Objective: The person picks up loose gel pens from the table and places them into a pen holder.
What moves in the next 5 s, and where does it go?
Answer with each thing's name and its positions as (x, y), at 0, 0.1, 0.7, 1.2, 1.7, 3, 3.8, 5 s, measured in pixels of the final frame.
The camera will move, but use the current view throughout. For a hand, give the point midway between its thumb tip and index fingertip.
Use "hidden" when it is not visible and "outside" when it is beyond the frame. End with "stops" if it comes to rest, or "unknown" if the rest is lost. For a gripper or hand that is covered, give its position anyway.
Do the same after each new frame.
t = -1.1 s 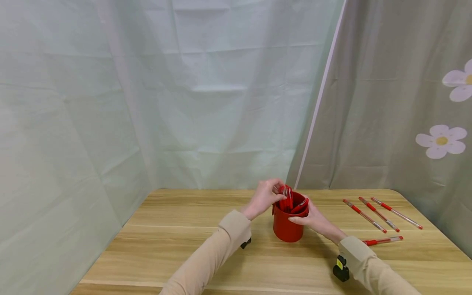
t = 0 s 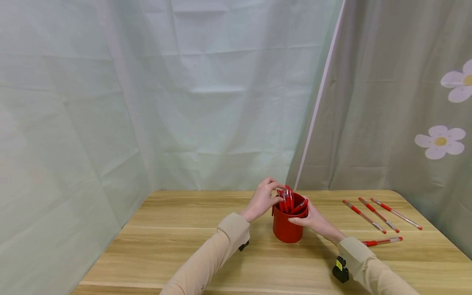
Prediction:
left hand: (277, 194) (276, 193) (273, 194) (270, 201) (273, 206) (273, 207) (278, 209) (277, 211)
right hand: (284, 208) (285, 208) (284, 208) (284, 208) (286, 208) (285, 210) (287, 211) (312, 198)

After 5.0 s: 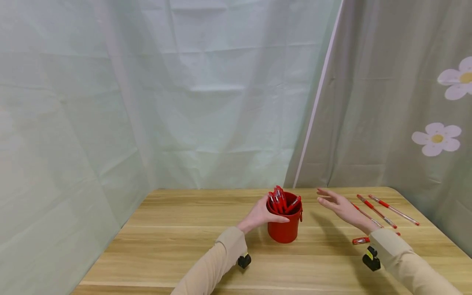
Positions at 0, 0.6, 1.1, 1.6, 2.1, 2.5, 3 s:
red gel pen: (365, 214) (365, 214) (365, 214) (365, 214) (346, 201) (348, 203) (346, 196)
right hand: (312, 196) (327, 193) (333, 200) (339, 207) (338, 204) (343, 206) (340, 201)

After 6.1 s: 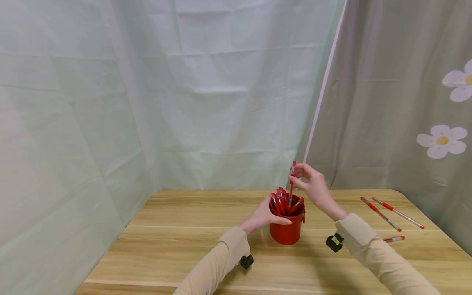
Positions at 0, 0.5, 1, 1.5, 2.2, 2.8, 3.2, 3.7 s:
red gel pen: (291, 185) (290, 192) (290, 195) (288, 197) (286, 201) (284, 203) (284, 203) hidden
right hand: (284, 175) (283, 182) (282, 184) (281, 190) (279, 197) (278, 195) (281, 192) (291, 186)

